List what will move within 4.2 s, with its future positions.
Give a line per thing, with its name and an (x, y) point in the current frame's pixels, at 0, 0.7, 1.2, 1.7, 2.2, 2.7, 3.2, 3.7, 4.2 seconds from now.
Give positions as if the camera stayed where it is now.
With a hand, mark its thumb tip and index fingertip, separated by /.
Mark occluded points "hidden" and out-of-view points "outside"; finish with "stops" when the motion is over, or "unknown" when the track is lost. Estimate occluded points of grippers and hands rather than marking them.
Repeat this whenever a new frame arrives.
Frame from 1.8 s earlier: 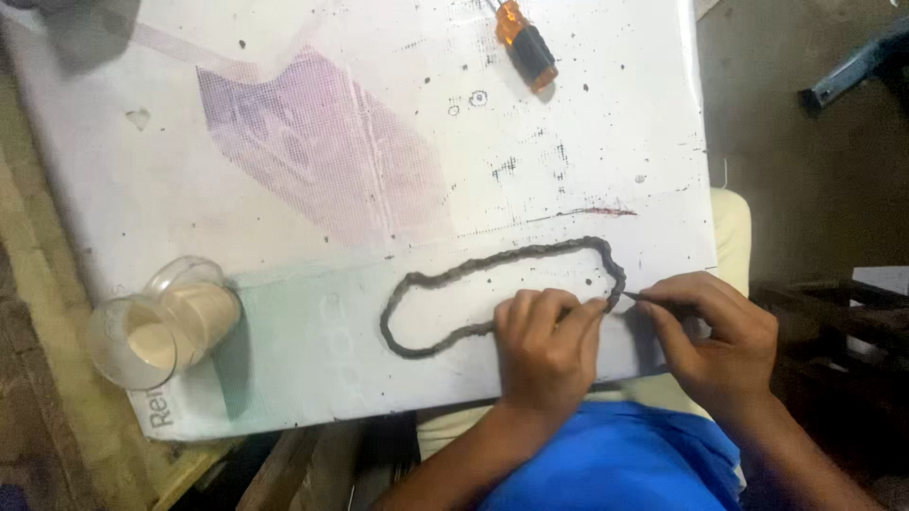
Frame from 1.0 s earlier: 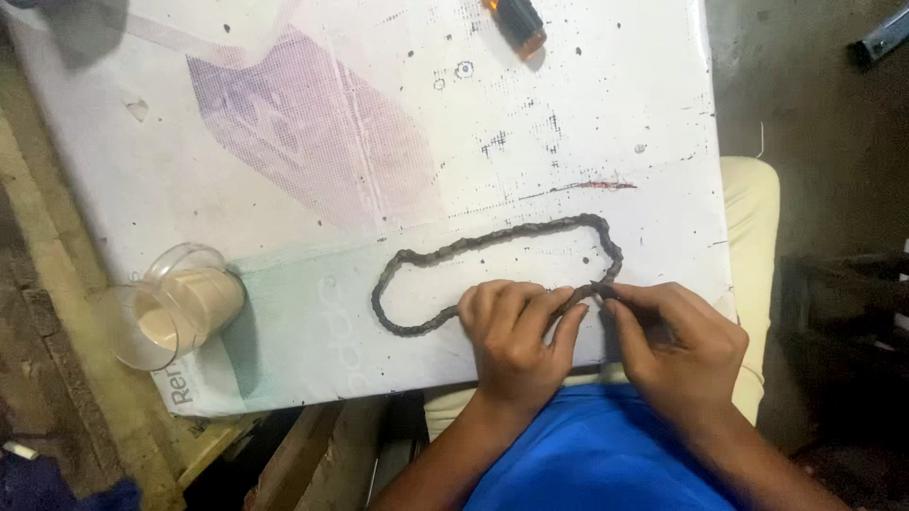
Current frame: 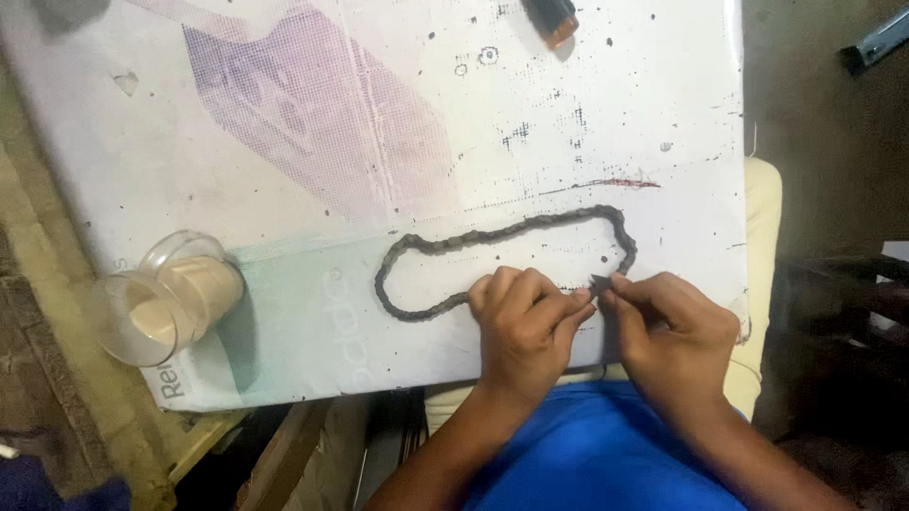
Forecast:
black metal roller chain loop: (504, 263) (501, 267) (504, 263) (498, 257) (496, 257) (495, 264) (505, 287) (425, 262) (554, 267)
left hand: (593, 295)/(581, 308) (588, 302)/(581, 307) (589, 298)/(586, 305) (582, 286)/(581, 297) (578, 290)/(571, 315) (574, 310)/(571, 321) (567, 331)/(561, 327) (436, 328)/(425, 307) (620, 326)/(631, 332)
right hand: (610, 291)/(610, 290) (612, 295)/(617, 287) (609, 299)/(611, 312) (592, 317)/(598, 299) (587, 302)/(588, 293) (584, 294)/(587, 298) (657, 307)/(665, 301) (488, 306)/(490, 296) (889, 240)/outside

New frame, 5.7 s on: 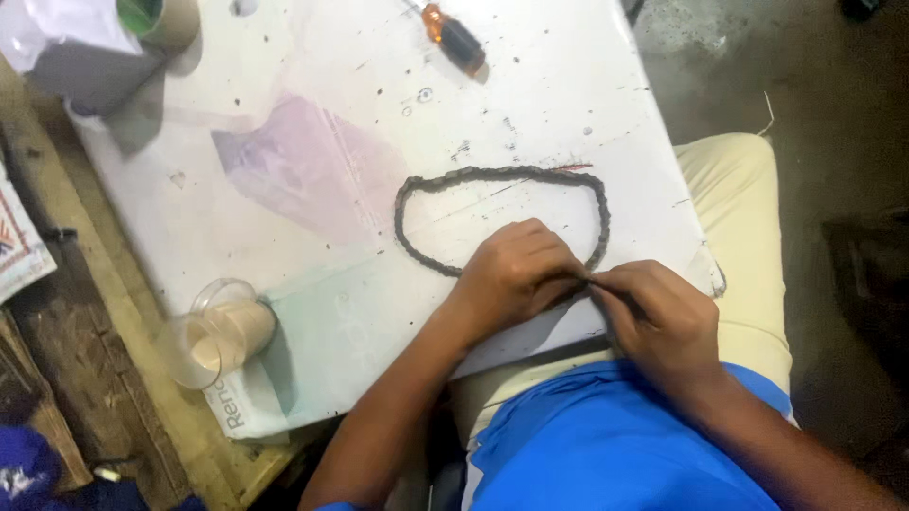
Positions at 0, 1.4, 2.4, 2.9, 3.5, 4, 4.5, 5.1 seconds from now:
black metal roller chain loop: (501, 227) (502, 245) (493, 228) (497, 234) (504, 244) (506, 243) (506, 243) (498, 246)
small dark metal blade piece: (592, 280) (591, 271) (575, 278) (571, 298) (569, 299) hidden hidden hidden
left hand: (585, 275)/(579, 272) (551, 255)/(547, 252) (545, 293)/(537, 291) (549, 300)/(544, 297) (552, 303)/(550, 293) (566, 292)/(563, 298) (563, 289)/(555, 302) (543, 280)/(540, 296)
right hand: (596, 284)/(593, 281) (606, 284)/(602, 269) (582, 286)/(578, 276) (583, 302)/(582, 299) (582, 300)/(579, 298) (584, 297)/(576, 301) (580, 306)/(576, 312) (577, 299)/(582, 315)

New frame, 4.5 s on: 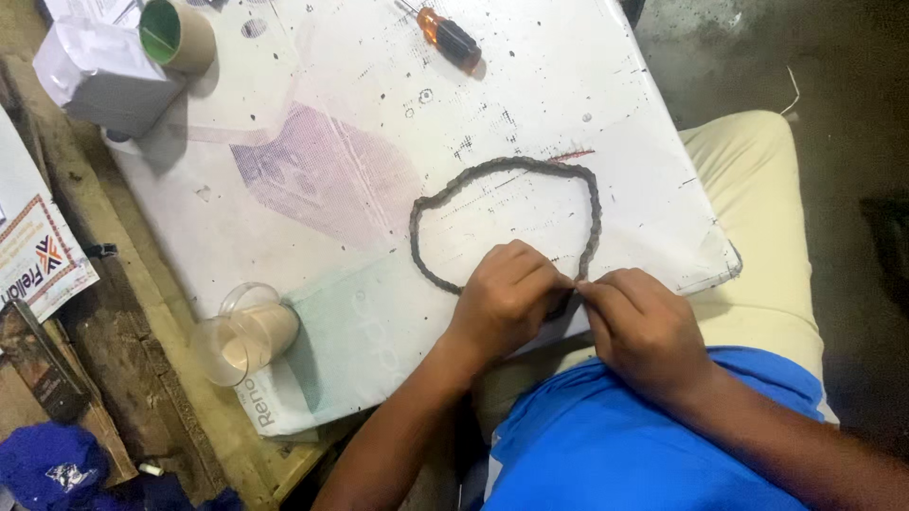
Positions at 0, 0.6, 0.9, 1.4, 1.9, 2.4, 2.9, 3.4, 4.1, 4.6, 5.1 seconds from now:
black metal roller chain loop: (507, 231) (502, 236) (504, 243) (509, 255) (512, 239) (549, 267) (640, 380) (636, 397) (607, 411) (596, 342) (605, 323)
left hand: (567, 274)/(559, 287) (548, 267)/(545, 282) (547, 281)/(557, 285) (519, 289)/(514, 285) (575, 300)/(571, 302) (619, 340)/(613, 328) (659, 411)/(636, 396) (643, 419)/(620, 399) (590, 370)/(569, 349) (555, 265)/(563, 258) (628, 267)/(590, 233)
right hand: (586, 290)/(581, 296) (584, 284)/(590, 300) (595, 277)/(588, 285) (619, 279)/(620, 271) (639, 299)/(621, 299) (668, 338)/(657, 336) (693, 426)/(676, 413) (695, 436)/(676, 421) (636, 427)/(629, 419) (617, 339)/(604, 345) (667, 254)/(647, 257)

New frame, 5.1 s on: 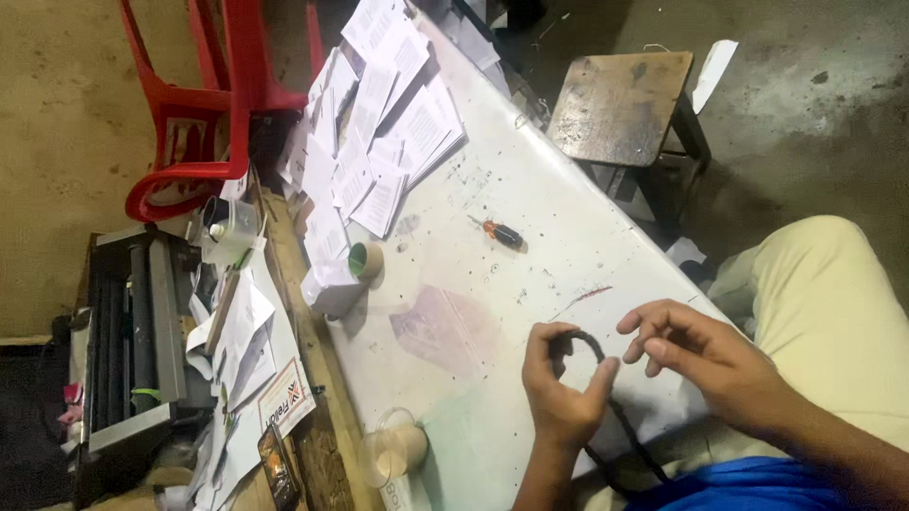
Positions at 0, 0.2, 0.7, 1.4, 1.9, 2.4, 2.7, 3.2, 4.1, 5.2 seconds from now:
black metal roller chain loop: (604, 400) (583, 405) (568, 402) (526, 439) (654, 344) (694, 297) (681, 286) (685, 274) (671, 293) (662, 297)
orange and black screwdriver: (500, 233) (500, 233) (500, 233) (490, 236) (681, 190) (763, 310) (769, 336) (762, 358) (753, 316) (739, 284)
left hand: (610, 358)/(577, 337) (572, 354)/(548, 337) (562, 356)/(542, 345) (552, 419)/(512, 393) (680, 319)/(666, 291) (706, 281)/(683, 259) (702, 286)/(686, 276) (714, 283)/(698, 275) (700, 306)/(696, 298) (682, 305)/(689, 305)
right hand: (648, 346)/(638, 351) (642, 339)/(633, 345) (603, 421)/(614, 431) (476, 258)/(496, 232) (672, 224)/(675, 194) (750, 316)/(730, 301) (748, 354)/(736, 306) (746, 377)/(726, 340) (732, 322)/(705, 315) (765, 324)/(745, 324)

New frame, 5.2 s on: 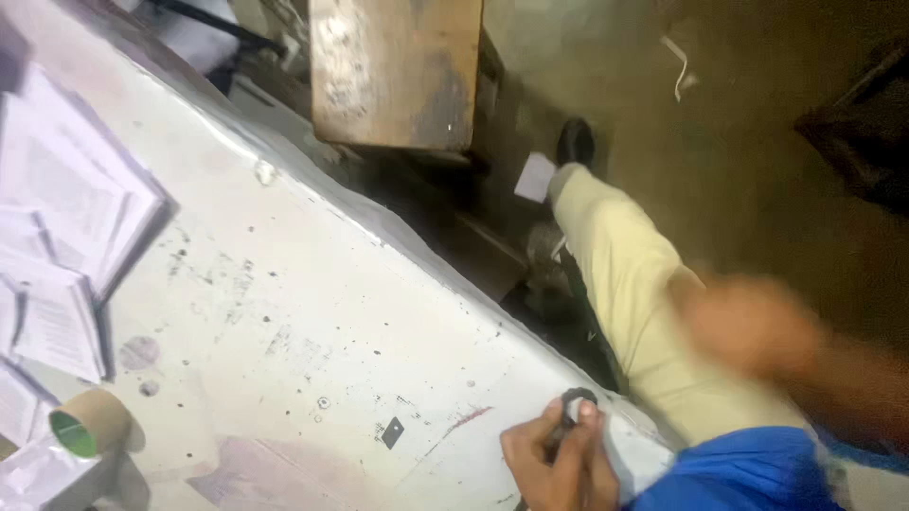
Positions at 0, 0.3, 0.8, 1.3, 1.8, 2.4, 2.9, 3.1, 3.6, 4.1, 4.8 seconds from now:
black metal roller chain loop: (571, 423) (582, 432) (597, 422) (593, 416) (590, 412) (590, 424) (604, 431) (599, 427) (586, 405) (582, 405) (576, 403)
orange and black screwdriver: (634, 353) (625, 339) (640, 392) (633, 385) (657, 387) (694, 389) (748, 408) (711, 355) (684, 367) (685, 379) (684, 396)
left hand: (590, 413)/(599, 414) (601, 409)/(604, 431) (616, 403)/(614, 404) (613, 397)/(613, 395) (610, 398)/(614, 398) (597, 403)/(574, 380) (621, 397)/(586, 382) (617, 397)/(584, 383) (609, 392)/(592, 381) (608, 389)/(600, 388) (605, 391)/(595, 389)
right hand: (672, 401)/(647, 395) (638, 360)/(616, 328) (659, 402)/(628, 387) (658, 396)/(631, 386) (642, 379)/(619, 368) (725, 441)/(640, 336) (696, 411)/(663, 392) (655, 353)/(637, 365) (638, 371)/(623, 363) (650, 381)/(622, 371) (646, 395)/(624, 378)

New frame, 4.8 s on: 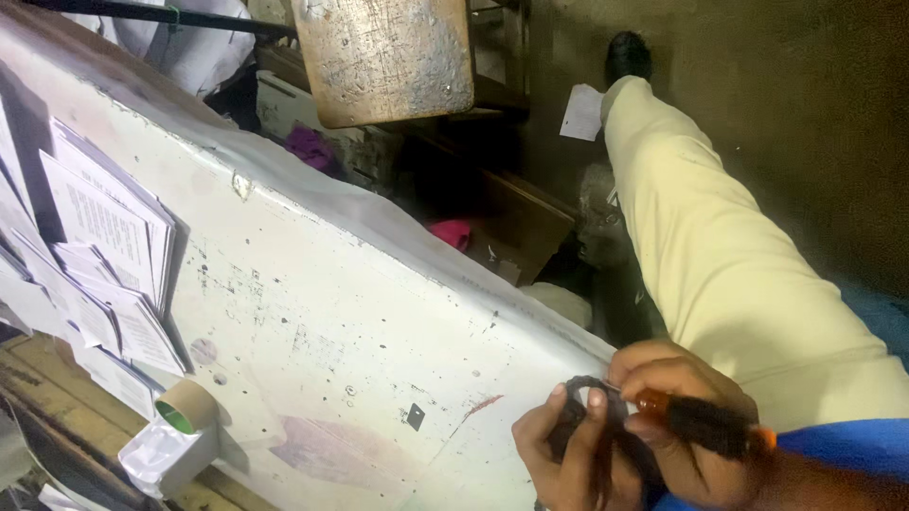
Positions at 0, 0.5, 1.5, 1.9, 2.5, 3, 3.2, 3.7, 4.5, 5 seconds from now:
black metal roller chain loop: (579, 412) (575, 407) (577, 412) (572, 413) (578, 416) (587, 423) (578, 449) outside outside outside
orange and black screwdriver: (692, 420) (693, 417) (711, 394) (711, 385) (710, 352) (723, 353) (715, 389) outside outside outside
left hand: (615, 398)/(600, 397) (610, 405)/(588, 393) (611, 408)/(597, 402) (592, 407)/(561, 404) (605, 410)/(598, 406) (611, 404)/(560, 396) (607, 438)/(512, 424) outside outside outside
right hand: (642, 419)/(624, 392) (630, 404)/(620, 382) (653, 398)/(633, 386) (656, 391)/(632, 382) (657, 368)/(632, 380) (655, 365)/(642, 365) (644, 385)/(638, 352) outside outside outside

